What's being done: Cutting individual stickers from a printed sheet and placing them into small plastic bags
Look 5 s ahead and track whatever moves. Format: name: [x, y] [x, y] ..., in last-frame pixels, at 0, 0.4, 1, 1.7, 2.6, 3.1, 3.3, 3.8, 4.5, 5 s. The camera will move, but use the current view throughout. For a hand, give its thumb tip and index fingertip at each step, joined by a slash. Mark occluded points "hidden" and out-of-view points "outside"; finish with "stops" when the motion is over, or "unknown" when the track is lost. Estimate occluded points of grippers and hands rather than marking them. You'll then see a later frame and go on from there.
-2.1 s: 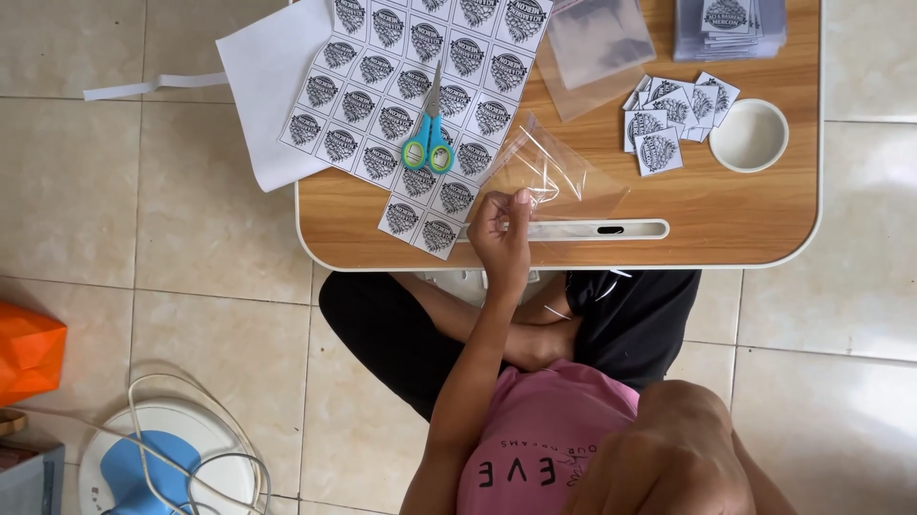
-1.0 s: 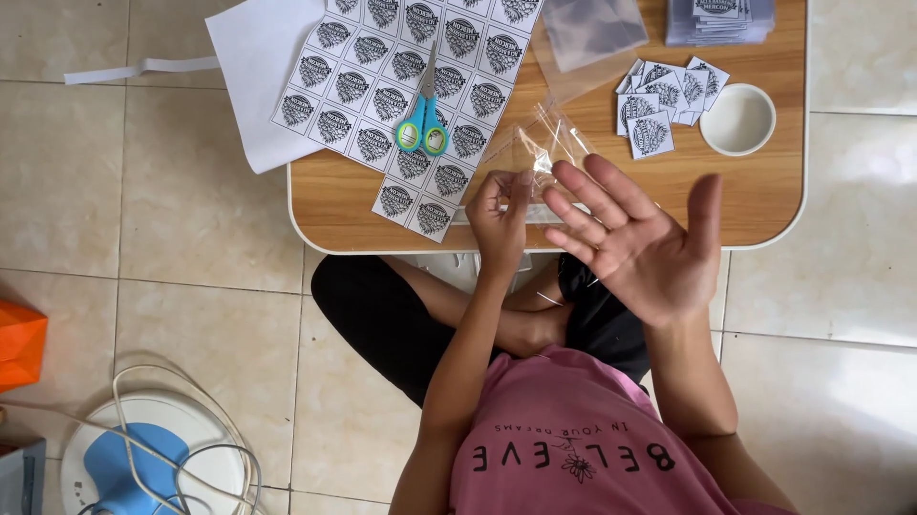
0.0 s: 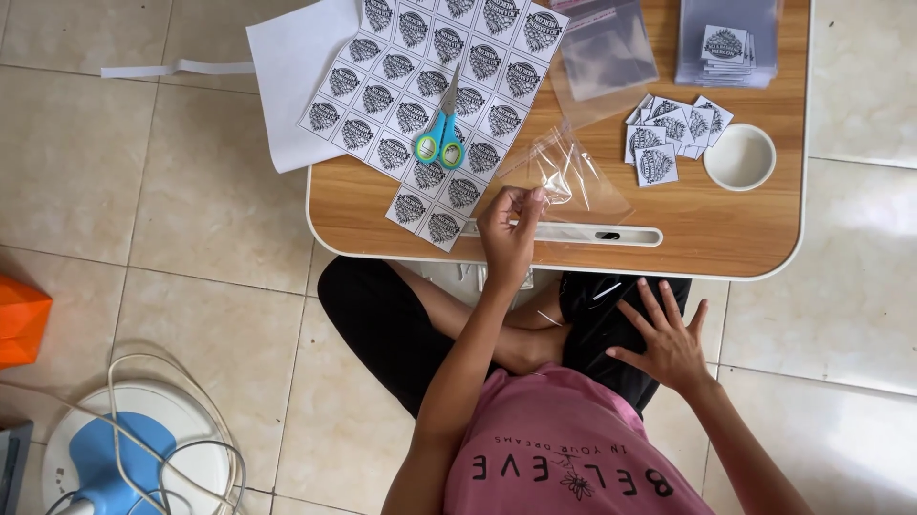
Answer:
small clear plastic bag: [562, 180] [568, 178] [574, 211] [590, 208] [616, 177] [558, 205] [553, 199] [560, 206] [560, 210] [553, 226]
left hand: [543, 189]/[545, 205] [546, 189]/[548, 203] [573, 202]/[560, 214] [566, 204]/[566, 192] [544, 185]/[542, 162] [524, 180]/[541, 161] [521, 183]/[533, 152] [529, 194]/[538, 160] [536, 208]/[541, 163] [514, 209]/[526, 168]
right hand: [610, 347]/[620, 301] [602, 337]/[612, 338] [580, 188]/[584, 133] [620, 206]/[618, 196] [641, 215]/[631, 190] [574, 253]/[556, 241] [563, 269]/[559, 235] [617, 253]/[598, 225] [628, 257]/[595, 234] [622, 258]/[584, 236]

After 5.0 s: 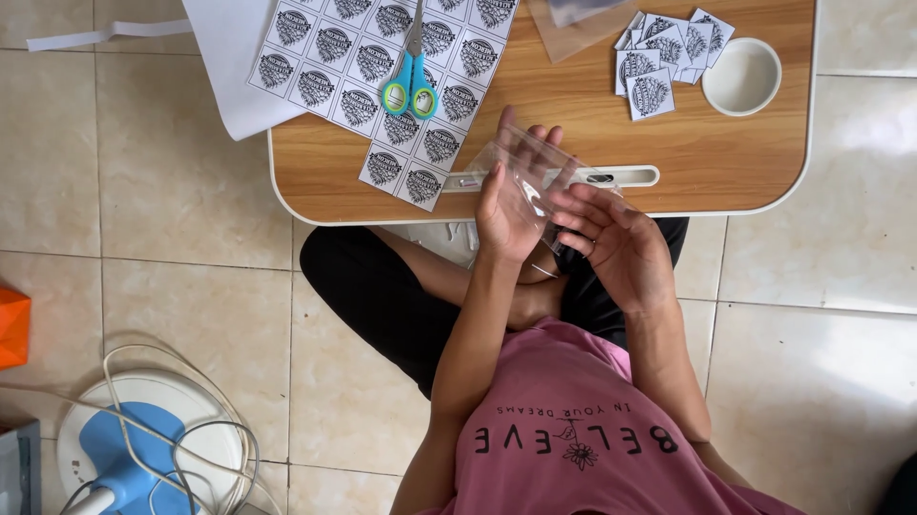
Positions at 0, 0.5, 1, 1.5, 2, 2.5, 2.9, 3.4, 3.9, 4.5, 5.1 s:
small clear plastic bag: [542, 177] [534, 159] [535, 156] [546, 163] [533, 173] [534, 152] [535, 151] [529, 152] stops
cut square logo sticker: [651, 94] [651, 94] [651, 94] [651, 94] [651, 94] [651, 94] [652, 100] [619, 173] [578, 178] [553, 168] [550, 169]
left hand: [497, 162]/[507, 111] [510, 162]/[516, 104] [514, 161]/[520, 101] [537, 170]/[539, 109] [537, 167]/[537, 110] [529, 147]/[529, 93] [528, 150]/[526, 96] [528, 152]/[523, 97] [532, 155]/[525, 101] [523, 155]/[523, 106] [522, 156]/[521, 108]
right hand: [619, 207]/[576, 186] [599, 228]/[598, 205] [607, 212]/[600, 182] [610, 216]/[605, 154] [610, 208]/[595, 155] [667, 98]/[698, 89] [666, 107]/[680, 109] [633, 187]/[657, 174] [592, 201]/[597, 188] [598, 203]/[583, 192] [594, 213]/[579, 195]

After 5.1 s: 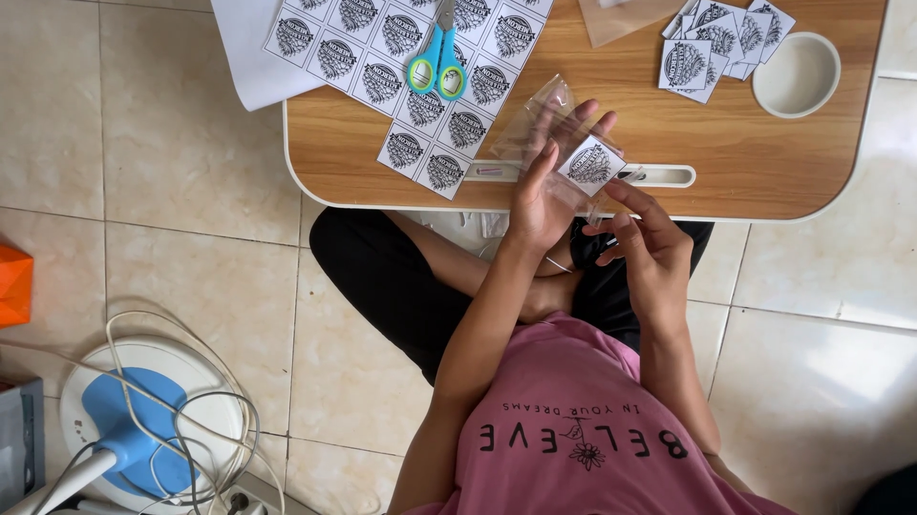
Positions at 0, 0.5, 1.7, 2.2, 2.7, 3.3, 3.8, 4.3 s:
small clear plastic bag: [562, 149] [567, 146] [594, 128] [595, 117] [576, 165] [585, 167] [589, 167] [593, 173]
cut square logo sticker: [590, 166] [585, 163] [584, 144] [607, 140] [591, 184] [586, 185] stops
left hand: [551, 146]/[554, 94] [563, 152]/[568, 88] [592, 169]/[610, 109] [539, 156]/[565, 107] [519, 120]/[542, 91] [538, 133]/[573, 103] [537, 134]/[566, 101] [542, 133]/[573, 101]
right hand: [625, 213]/[609, 192] [634, 218]/[612, 188] [643, 203]/[615, 169] [680, 193]/[645, 159] [675, 196]/[640, 202] [637, 193]/[618, 164] [662, 184]/[634, 170] [701, 159]/[630, 184]

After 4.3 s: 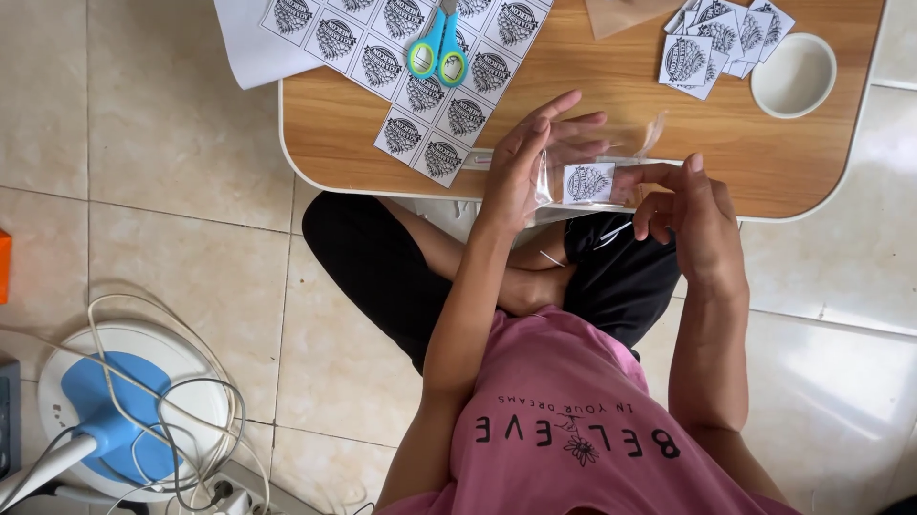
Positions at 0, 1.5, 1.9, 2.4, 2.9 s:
cut square logo sticker: [589, 183] [565, 169] [554, 163] [546, 162] [542, 162]
left hand: [546, 125]/[577, 95] [540, 128]/[581, 105] [525, 124]/[558, 97] [524, 124]/[563, 98] [509, 120]/[563, 97]
right hand: [703, 155]/[631, 180] [638, 126]/[607, 180] [667, 133]/[613, 150] [654, 136]/[603, 128] [640, 137]/[594, 124]

